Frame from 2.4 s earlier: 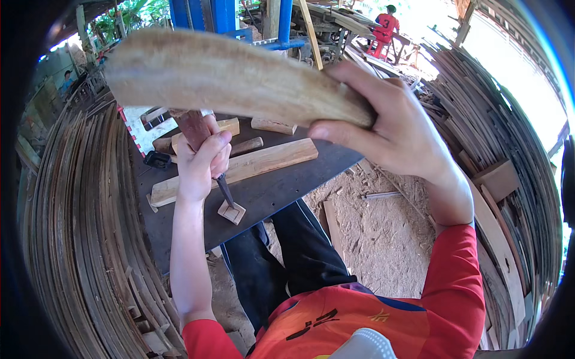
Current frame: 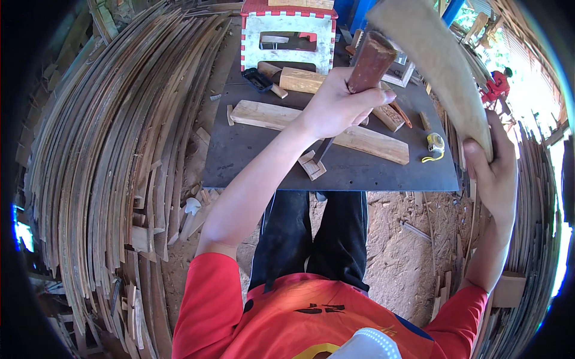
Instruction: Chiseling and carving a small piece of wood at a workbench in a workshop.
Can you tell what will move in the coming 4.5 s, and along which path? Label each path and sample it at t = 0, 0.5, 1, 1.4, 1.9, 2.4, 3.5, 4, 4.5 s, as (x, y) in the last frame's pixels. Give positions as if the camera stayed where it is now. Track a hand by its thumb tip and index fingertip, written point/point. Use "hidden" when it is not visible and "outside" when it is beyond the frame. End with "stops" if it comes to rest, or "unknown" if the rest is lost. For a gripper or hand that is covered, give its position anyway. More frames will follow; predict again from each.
chisel with reddish-brown wooden handle: (346, 112) (345, 113) (344, 118) (338, 111) (375, 89) (368, 130) (403, 146) (364, 141) (340, 141)
long tapered wooden striking stick: (447, 72) (461, 88) (381, 131) (369, 129) (350, 126) stops
small wooden block with marked square: (312, 165) (312, 165) (312, 165) (312, 165) (312, 165) (327, 172) stops
left hand: (389, 99)/(370, 104) (390, 96)/(373, 103) (384, 93)/(356, 103) (357, 73)/(339, 93) (393, 96)/(379, 85) (329, 187)/(319, 160) (324, 181)/(319, 162) (326, 180)/(319, 161) unknown
right hand: (487, 133)/(481, 120) (470, 143)/(475, 121) (389, 146)/(402, 132) (369, 140)/(380, 124) (427, 97)/(398, 39) (443, 91)/(417, 76) (491, 118)/(462, 120) (456, 95)/(417, 101) (421, 88)/(380, 101)

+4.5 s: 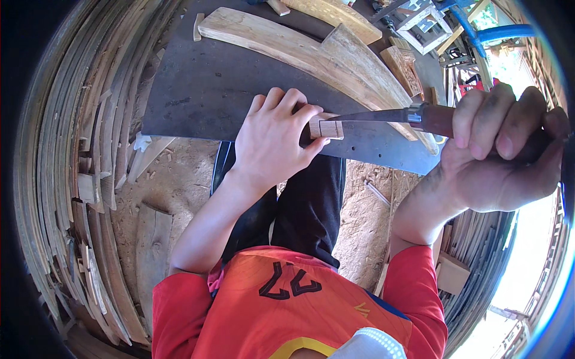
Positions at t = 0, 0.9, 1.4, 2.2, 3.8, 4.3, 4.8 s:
chisel with reddish-brown wooden handle: (416, 116) (416, 106) (421, 106) (438, 111) (407, 94) (410, 93) (409, 100)

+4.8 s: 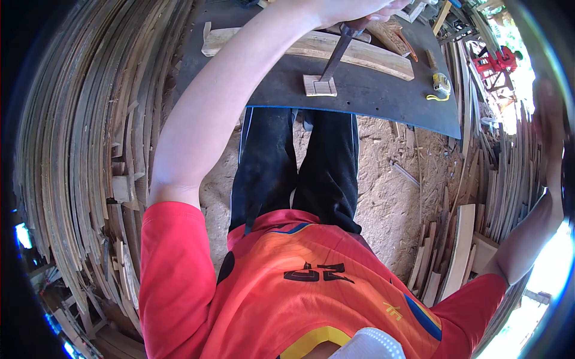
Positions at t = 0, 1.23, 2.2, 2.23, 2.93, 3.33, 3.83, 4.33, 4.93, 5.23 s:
chisel with reddish-brown wooden handle: (349, 31) (409, 23) (259, 36) (249, 41) (152, 56) (261, 28) (324, 20) (315, 16) (297, 7) (290, 7)
left hand: outside outside outside/(179, 13) outside/(169, 22) (73, 33)/(88, 58) outside outside outside outside outside
right hand: (556, 115)/(537, 81) (338, 101)/(345, 70) (328, 102)/(333, 84) (328, 101)/(333, 84) (326, 99)/(337, 81) stops

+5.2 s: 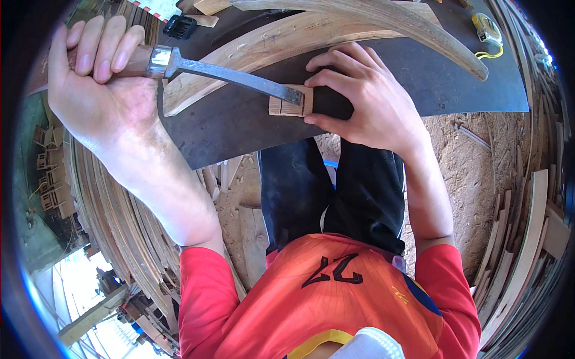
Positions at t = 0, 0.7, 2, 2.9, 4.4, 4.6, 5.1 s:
chisel with reddish-brown wooden handle: (160, 62) (170, 71) (224, 99) hidden hidden hidden (112, 1)
long tapered wooden striking stick: (379, 13) (379, 13) (379, 13) hidden hidden (446, 18) (382, 17)
small wooden block with marked square: (291, 101) (291, 101) (284, 110) stops

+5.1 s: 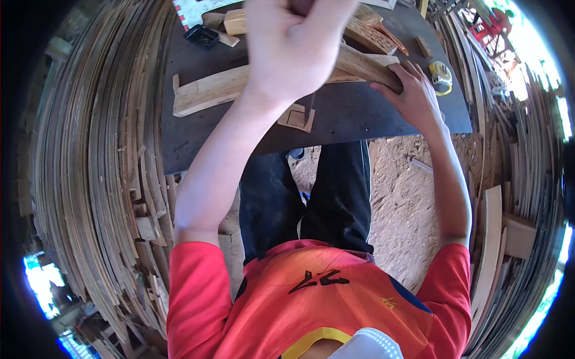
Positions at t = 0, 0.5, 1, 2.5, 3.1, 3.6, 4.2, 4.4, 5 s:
chisel with reddish-brown wooden handle: (304, 13) (274, 91) (198, 142) (248, 32) (237, 41) (253, 62) (280, 70) (262, 81) outside
left hand: outside (162, 34)/(208, 59) (87, 132)/(123, 151) outside outside outside/(226, 2) outside outside/(265, 10) outside
right hand: (376, 86)/(392, 71) (305, 134)/(314, 113) (307, 136)/(311, 111) (312, 134)/(311, 114) (313, 133)/(311, 114) (313, 133)/(313, 114) (371, 74)/(387, 50) (367, 80)/(384, 60) unknown

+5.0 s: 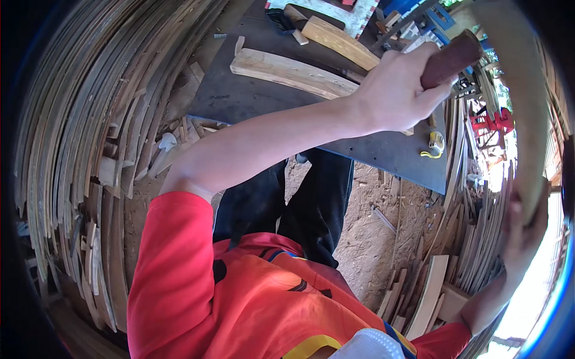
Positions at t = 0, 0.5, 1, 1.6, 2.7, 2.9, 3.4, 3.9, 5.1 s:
chisel with reddish-brown wooden handle: (433, 72) (446, 80) (443, 85) (439, 86) (456, 95) (449, 86) (387, 82) (377, 87) (285, 99)
long tapered wooden striking stick: (526, 103) (559, 176) hidden (530, 83) hidden hidden (400, 116) (417, 106) (417, 106)
left hand: (450, 86)/(441, 70) (456, 98)/(448, 78) (456, 99)/(451, 79) (450, 98)/(444, 78) (466, 111)/(467, 87) (459, 102)/(457, 83) (409, 83)/(397, 91) (364, 12)/(364, 54) (211, 43)/(239, 70)
right hand: (520, 204)/(541, 175) (549, 201)/(553, 179) (547, 203)/(544, 187) (528, 185)/(527, 174) (531, 190)/(529, 181) (544, 181)/(536, 179) (392, 128)/(408, 124) (423, 180)/(418, 159) (447, 311)/(430, 328)

